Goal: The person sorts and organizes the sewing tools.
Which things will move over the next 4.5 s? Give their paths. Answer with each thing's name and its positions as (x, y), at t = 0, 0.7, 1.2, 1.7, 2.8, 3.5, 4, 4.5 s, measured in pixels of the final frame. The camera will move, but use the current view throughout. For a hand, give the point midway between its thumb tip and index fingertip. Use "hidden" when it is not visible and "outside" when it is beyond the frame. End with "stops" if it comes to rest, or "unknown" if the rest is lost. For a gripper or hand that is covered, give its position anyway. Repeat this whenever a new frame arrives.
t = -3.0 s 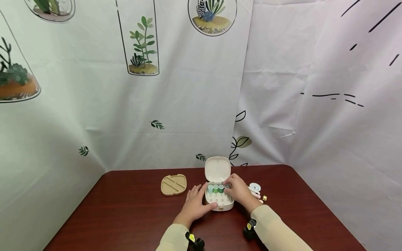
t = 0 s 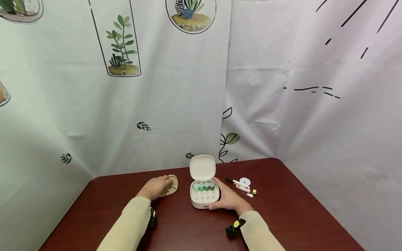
tan divider tray: (168, 185) (180, 180) (193, 184) (204, 189) (205, 190) (206, 191) (205, 190) (202, 191)
left hand: (165, 189) (180, 183) (192, 189) (203, 193) (205, 195) (207, 194) (197, 186) (193, 193)

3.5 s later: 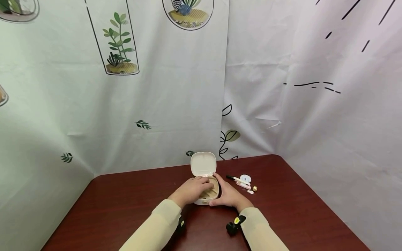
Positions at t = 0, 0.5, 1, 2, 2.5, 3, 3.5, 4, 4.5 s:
white and black thread snips: (237, 179) (237, 179) (237, 179) (236, 179) (236, 176) (231, 174) (218, 173) (209, 180) (204, 185)
left hand: (207, 192) (197, 183) (193, 190) stops
right hand: (209, 189) (208, 189) (207, 190) (235, 182) (235, 179) (228, 175) (217, 176) (207, 182) (202, 187)

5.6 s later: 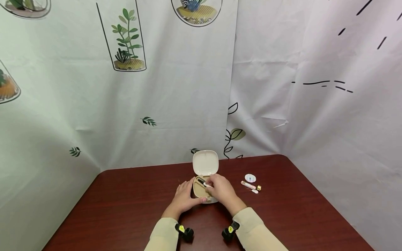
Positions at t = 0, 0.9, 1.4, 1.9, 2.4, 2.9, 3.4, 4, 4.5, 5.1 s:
round white tape measure: (250, 178) (250, 178) (250, 178) (250, 178) (249, 177) (248, 177) (247, 177) (247, 176) (244, 169) (224, 172)
right hand: (204, 190) (204, 188) (204, 189) (211, 178) (244, 169) (246, 178) (246, 181) (245, 175) (244, 166) (224, 168)

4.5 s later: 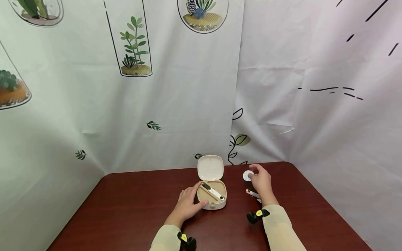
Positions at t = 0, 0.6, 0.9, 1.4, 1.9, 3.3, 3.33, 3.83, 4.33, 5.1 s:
round white tape measure: (248, 176) (228, 178) (219, 182) (211, 191) (206, 194) stops
pale pink needle tube: (252, 193) (252, 193) (252, 193) (252, 193) (252, 193) (252, 193) (252, 193) (253, 192) (251, 192) (232, 180)
right hand: (248, 172) (228, 174) (219, 179) (209, 187) (203, 192) (243, 179) (244, 180) (248, 190) (248, 194) (229, 183)

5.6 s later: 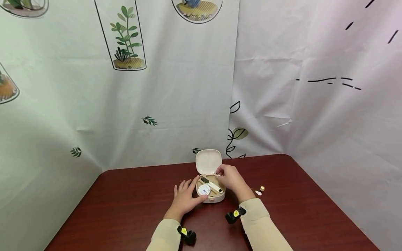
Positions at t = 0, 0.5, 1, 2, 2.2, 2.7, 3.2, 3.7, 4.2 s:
pale pink needle tube: (219, 176) (213, 179) stops
gold thimble: (262, 188) (262, 188) (262, 188) (262, 188) (262, 188) (262, 188) (250, 178) (228, 175) (221, 183)
right hand: (214, 178) (210, 183) (207, 181) (252, 177) (258, 184) (260, 190) (247, 181) (224, 179) (218, 185)

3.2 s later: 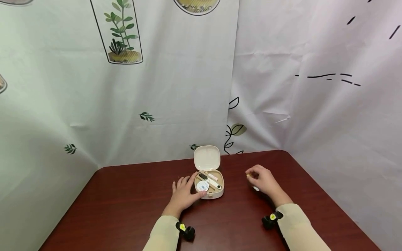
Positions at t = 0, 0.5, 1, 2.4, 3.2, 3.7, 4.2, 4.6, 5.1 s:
gold thimble: (249, 175) (227, 172) (220, 180) stops
small white needle threader: (256, 188) (256, 188) (256, 188) (256, 188) (252, 184) (228, 173) (219, 175) stops
right hand: (245, 177) (223, 175) (216, 182) (250, 184) (252, 187) (227, 175) (217, 177) (218, 177) (220, 166)

